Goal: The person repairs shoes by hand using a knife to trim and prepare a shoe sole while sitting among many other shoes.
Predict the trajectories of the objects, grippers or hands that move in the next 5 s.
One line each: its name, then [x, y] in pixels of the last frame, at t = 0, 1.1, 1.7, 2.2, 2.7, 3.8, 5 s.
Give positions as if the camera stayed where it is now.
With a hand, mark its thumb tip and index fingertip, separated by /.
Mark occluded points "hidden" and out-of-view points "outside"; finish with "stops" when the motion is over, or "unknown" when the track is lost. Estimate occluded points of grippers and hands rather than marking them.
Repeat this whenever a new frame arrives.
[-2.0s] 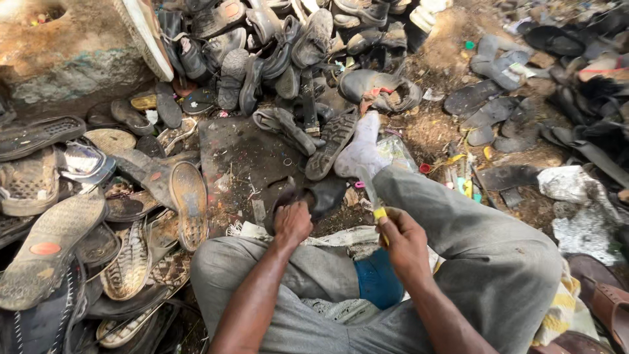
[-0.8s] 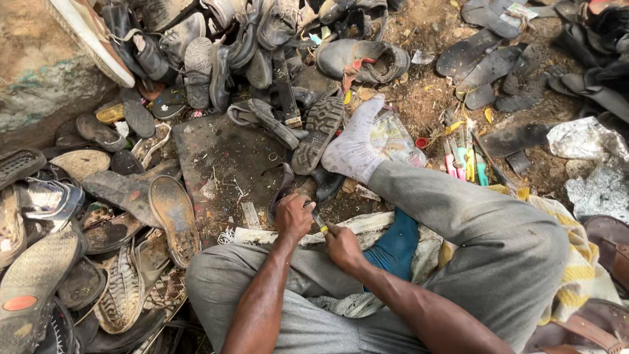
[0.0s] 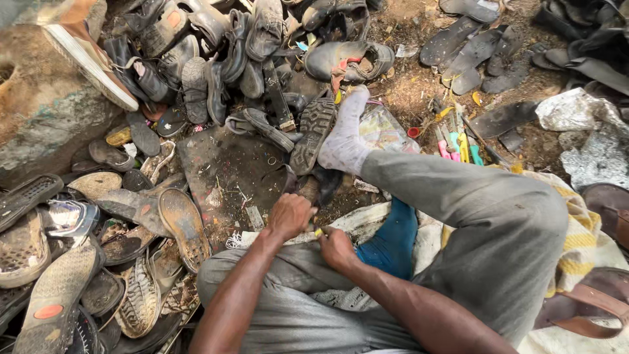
yellow-handled knife: [317, 231] hidden [359, 224] [344, 195] [333, 218] [330, 208] [336, 215]
black leather sandal: [313, 185] [347, 186] [359, 179] [298, 204] [287, 215] [300, 204] [317, 199]
left hand: [318, 216]/[308, 216] [345, 172]/[350, 178] [353, 198]/[350, 196] [332, 188]/[326, 190] [320, 185]/[315, 187] [313, 183]/[310, 186] [327, 209]/[321, 209]
right hand: [318, 234]/[319, 230] [350, 218]/[350, 216] [359, 224]/[361, 220] [345, 205]/[343, 201] [333, 216]/[330, 209] [330, 212]/[329, 204] [346, 223]/[340, 213]

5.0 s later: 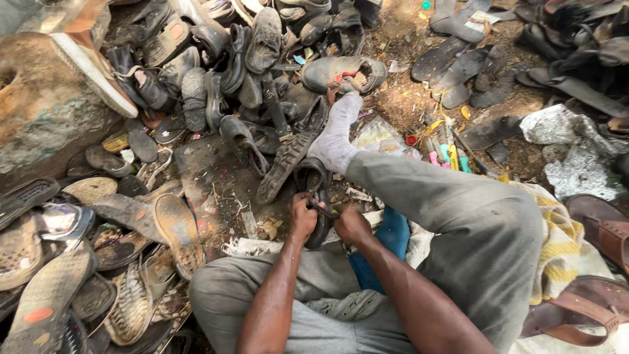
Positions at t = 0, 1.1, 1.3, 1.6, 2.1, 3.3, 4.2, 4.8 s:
yellow-handled knife: [331, 212] [341, 240] [348, 246] [340, 193] [408, 105] [329, 223] [371, 239] [403, 213]
black leather sandal: [313, 197] [329, 198] [326, 200] [318, 203] [320, 204] [300, 213] [310, 272] [208, 268]
left hand: [322, 207]/[316, 206] [314, 198]/[319, 189] [308, 198]/[314, 193] [313, 206]/[310, 202] [314, 215]/[308, 217] [304, 230]/[297, 228] [330, 277]/[326, 268] [225, 250]/[231, 256]
right hand: [340, 220]/[335, 210] [340, 246]/[343, 246] [348, 246]/[351, 241] [334, 206]/[345, 205] [398, 139]/[415, 140] [337, 228]/[341, 233] [386, 247]/[363, 234] [412, 227]/[401, 216]

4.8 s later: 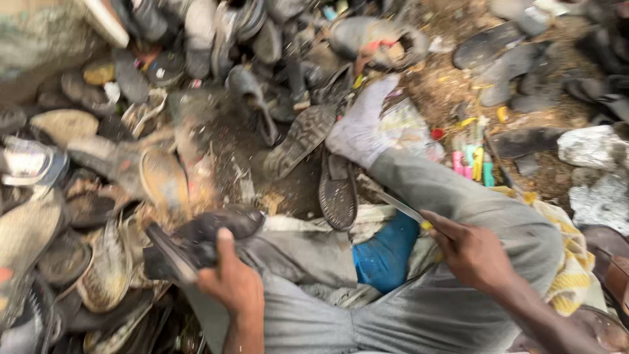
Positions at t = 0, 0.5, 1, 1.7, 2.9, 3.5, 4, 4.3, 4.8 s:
yellow-handled knife: [421, 220] [389, 201] [400, 196] [389, 196] [368, 187] [347, 188] [337, 196] [328, 208] [342, 211]
black leather sandal: [201, 244] outside outside outside outside outside outside hidden hidden
dark detached sole: [338, 189] [338, 189] [230, 191] hidden hidden hidden hidden hidden hidden
dusty sandal with treaded sole: [299, 142] [299, 142] [299, 142] [299, 166] [313, 170] [314, 169] [322, 172] [329, 167] [332, 172]
left hand: [226, 231]/[230, 237] [330, 188]/[320, 194] [243, 249]/[228, 231] [283, 172]/[282, 175] [337, 184]/[329, 179] [330, 182]/[325, 180] [329, 183]/[321, 177] [324, 181]/[316, 173] [330, 186]/[321, 164]
right hand: [427, 238]/[417, 222] [393, 212]/[390, 200] [404, 206]/[401, 191] [393, 203]/[390, 191] [373, 197]/[373, 182] [350, 206]/[350, 184] [336, 201]/[332, 202] [330, 214]/[329, 212] [342, 216]/[340, 210]

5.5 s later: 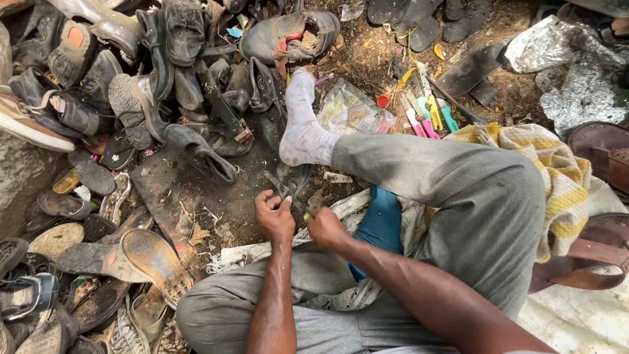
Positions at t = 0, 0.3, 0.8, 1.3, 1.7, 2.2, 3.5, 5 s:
yellow-handled knife: [306, 214] [301, 229] [312, 237] [316, 230] [322, 219] [311, 212] [313, 192] [306, 239]
dusty sandal with treaded sole: [289, 187] [286, 184] [287, 183] [297, 176] [290, 179] [289, 178] [282, 198] [280, 202]
left hand: [289, 197]/[270, 191] [285, 198]/[267, 195] [291, 195]/[271, 189] [304, 194]/[300, 201] [299, 191]/[298, 200] [298, 189]/[297, 201] [268, 195]/[271, 194] [267, 198]/[272, 196]
right hand: [307, 219]/[302, 215] [305, 234]/[302, 225] [314, 243]/[309, 237] [317, 236]/[312, 235] [320, 223]/[317, 218] [316, 224]/[315, 218] [314, 195]/[317, 189] [302, 240]/[302, 249]

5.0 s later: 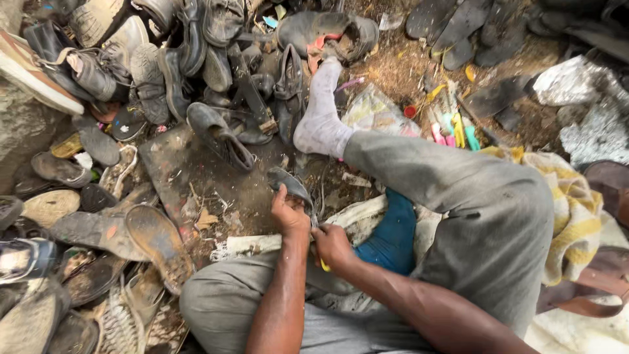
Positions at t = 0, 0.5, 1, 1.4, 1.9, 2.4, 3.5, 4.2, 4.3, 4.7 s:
yellow-handled knife: [316, 231] [329, 229] [355, 223] [349, 225] [347, 215] [341, 226] [361, 216] [381, 197] [383, 194] [363, 209]
dusty sandal with treaded sole: [293, 192] [313, 173] [337, 168] [335, 171] [335, 168] [334, 157] [329, 159] [333, 169] [324, 189] [276, 202]
left hand: [281, 186]/[285, 185] [322, 206]/[310, 198] [356, 198]/[348, 183] [348, 206]/[343, 190] [354, 190]/[351, 185] [346, 177]/[348, 172] [322, 164]/[325, 156] [351, 206]/[352, 204] [353, 209]/[359, 205] [312, 177]/[306, 180]
right hand: [313, 232]/[312, 240] [327, 231]/[327, 238] [352, 227]/[349, 232] [346, 229]/[347, 234] [340, 220]/[341, 223] [337, 222]/[339, 220] [363, 218]/[358, 221] [382, 201]/[373, 204] [382, 197]/[373, 198] [366, 213]/[358, 212]

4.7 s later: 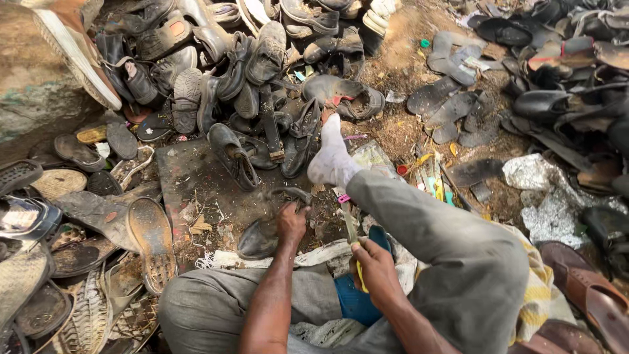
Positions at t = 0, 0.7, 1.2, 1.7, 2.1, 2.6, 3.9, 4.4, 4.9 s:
yellow-handled knife: [354, 241] [315, 230] [314, 254] [311, 241] [307, 232] [308, 256] [322, 267] [302, 276] [292, 211]
dusty sandal with treaded sole: [272, 224] [271, 233] [270, 228] [277, 219] [286, 221] [283, 212] [302, 200] [283, 217] [271, 220]
left hand: [311, 208]/[304, 210] [306, 212]/[300, 219] [295, 206]/[288, 216] [296, 236]/[280, 223] [295, 231]/[289, 228] [291, 219]/[288, 216] [308, 213]/[299, 208] [267, 212]/[275, 210] [254, 221]/[264, 217]
right hand: [356, 245]/[349, 244] [319, 237]/[318, 240] [316, 258]/[313, 249] [315, 252]/[314, 244] [310, 239]/[309, 234] [308, 262]/[308, 262] [327, 271]/[325, 269] [302, 276]/[303, 276] [305, 223]/[296, 210]

